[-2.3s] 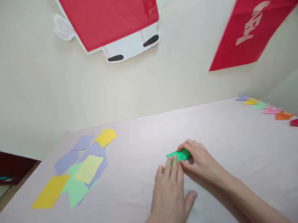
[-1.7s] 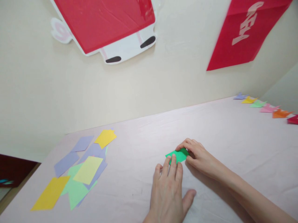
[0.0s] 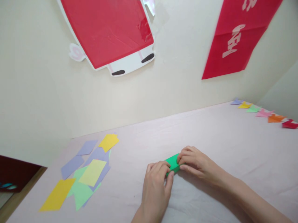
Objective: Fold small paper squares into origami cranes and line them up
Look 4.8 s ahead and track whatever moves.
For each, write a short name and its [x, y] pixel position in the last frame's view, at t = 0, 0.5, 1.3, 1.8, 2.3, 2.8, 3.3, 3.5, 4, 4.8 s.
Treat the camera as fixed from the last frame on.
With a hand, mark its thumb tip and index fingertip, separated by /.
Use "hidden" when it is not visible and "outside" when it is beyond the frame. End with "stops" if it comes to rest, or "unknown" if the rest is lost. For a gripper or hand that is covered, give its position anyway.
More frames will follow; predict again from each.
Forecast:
bright green origami paper: [172, 164] [172, 161] [172, 162] [172, 162] [174, 162] [174, 162] [174, 161] [175, 162] [173, 164] [179, 163]
left hand: [169, 172]/[173, 177] [187, 194]/[177, 170] [187, 191]/[177, 169] [187, 190]/[177, 169] [187, 190]/[177, 169] [188, 192]/[178, 172] [188, 188]/[180, 170] [182, 185]/[175, 171] [166, 185]/[168, 176] [178, 172]/[168, 155]
right hand: [179, 166]/[179, 171] [176, 155]/[176, 158] [177, 156]/[176, 158] [176, 156]/[175, 158] [177, 164]/[174, 159] [185, 165]/[175, 158] [180, 162]/[174, 156] [181, 162]/[174, 156] [179, 162]/[175, 158] [183, 157]/[185, 166]

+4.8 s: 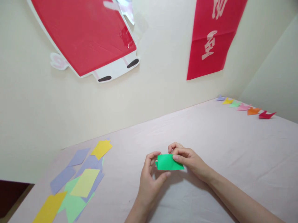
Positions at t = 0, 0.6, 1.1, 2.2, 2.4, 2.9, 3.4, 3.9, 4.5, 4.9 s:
bright green origami paper: [169, 162] [160, 164] [161, 166] [163, 153] [163, 153] [165, 156] [166, 165] [163, 161] [165, 162] [166, 163]
left hand: [169, 171]/[160, 155] [156, 159]/[151, 150] [160, 162]/[151, 149] [162, 162]/[163, 167] [161, 161]/[163, 163] [159, 162]/[163, 160] [162, 162]/[164, 162] [166, 163]/[165, 162] [166, 163]/[168, 166] [166, 162]/[166, 169]
right hand: [173, 155]/[175, 164] [168, 162]/[163, 159] [167, 160]/[164, 162] [170, 159]/[170, 163] [165, 164]/[165, 169] [167, 161]/[164, 158] [165, 162]/[164, 162] [165, 159]/[167, 159] [165, 159]/[165, 161] [166, 156]/[166, 161]

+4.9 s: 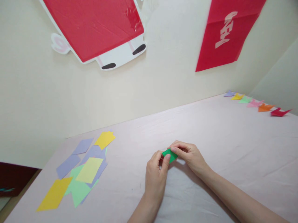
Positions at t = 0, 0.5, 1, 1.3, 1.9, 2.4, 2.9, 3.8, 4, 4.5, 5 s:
bright green origami paper: [170, 155] [169, 154] [166, 154] [168, 155] [169, 155] [170, 157] [172, 158] [165, 162] [166, 161] [162, 159] [166, 159]
left hand: [169, 155]/[169, 162] [169, 156]/[169, 162] [168, 156]/[168, 162] [170, 154]/[170, 157] [164, 153]/[170, 158] [171, 158]/[173, 166] [166, 156]/[171, 158] [163, 151]/[164, 156] [163, 152]/[165, 156] [160, 148]/[159, 151] [159, 166]/[168, 161]
right hand: [170, 148]/[169, 153] [170, 149]/[170, 154] [168, 151]/[168, 154] [168, 152]/[169, 154] [170, 149]/[171, 152] [169, 152]/[172, 155] [169, 153]/[171, 156] [165, 155]/[166, 158] [166, 155]/[166, 159] [168, 152]/[167, 148] [174, 154]/[168, 158]

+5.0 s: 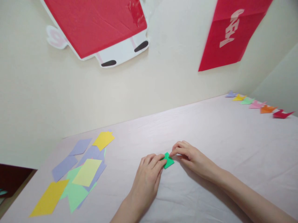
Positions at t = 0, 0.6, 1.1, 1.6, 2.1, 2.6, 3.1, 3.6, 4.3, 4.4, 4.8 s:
left hand: [160, 169]/[169, 163] [161, 176]/[170, 170] [163, 178]/[171, 173] [164, 178]/[169, 177] [165, 177]/[172, 173] [166, 177]/[173, 172] [164, 175]/[172, 172] [164, 177]/[173, 173] [159, 180]/[168, 159] [160, 180]/[169, 158] [160, 176]/[167, 163]
right hand: [176, 156]/[170, 160] [169, 157]/[171, 162] [168, 158]/[169, 161] [168, 159]/[169, 162] [168, 158]/[170, 161] [168, 158]/[169, 162] [170, 157]/[170, 158] [170, 159]/[169, 156] [172, 164]/[168, 155] [174, 169]/[167, 157] [172, 165]/[166, 162]

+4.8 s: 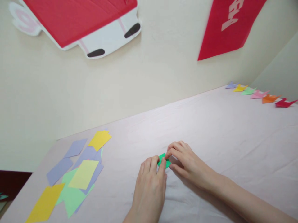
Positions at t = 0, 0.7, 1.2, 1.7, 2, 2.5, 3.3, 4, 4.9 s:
left hand: [161, 175]/[167, 160] [161, 171]/[165, 165] [163, 170]/[165, 170] [161, 167]/[165, 169] [159, 168]/[164, 172] [163, 170]/[165, 171] [162, 171]/[165, 171] [157, 166]/[161, 170] [158, 163]/[161, 167]
right hand: [173, 162]/[166, 160] [168, 162]/[166, 164] [168, 164]/[166, 164] [165, 163]/[165, 165] [167, 165]/[165, 167] [167, 165]/[165, 166] [167, 165]/[165, 167] [165, 162]/[165, 166] [165, 159]/[166, 162]

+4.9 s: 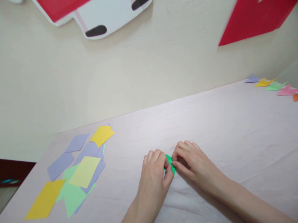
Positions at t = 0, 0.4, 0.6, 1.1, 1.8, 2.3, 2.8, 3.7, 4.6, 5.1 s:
bright green origami paper: [170, 164] [170, 164] [170, 163] [170, 164] [171, 166] [171, 166] [171, 165] [170, 167] [176, 159] [175, 164]
left hand: [166, 165]/[169, 169] [167, 165]/[169, 170] [166, 165]/[169, 169] [167, 166]/[171, 164] [167, 167]/[171, 165] [166, 166]/[172, 165] [166, 168]/[172, 165] [163, 171]/[173, 165] [172, 149]/[174, 149] [167, 169]/[177, 161]
right hand: [174, 160]/[175, 164] [174, 161]/[175, 164] [176, 160]/[175, 162] [173, 162]/[173, 162] [176, 161]/[172, 162] [174, 163]/[172, 162] [174, 163]/[171, 163] [177, 160]/[172, 161] [182, 156]/[175, 152] [181, 161]/[176, 165]

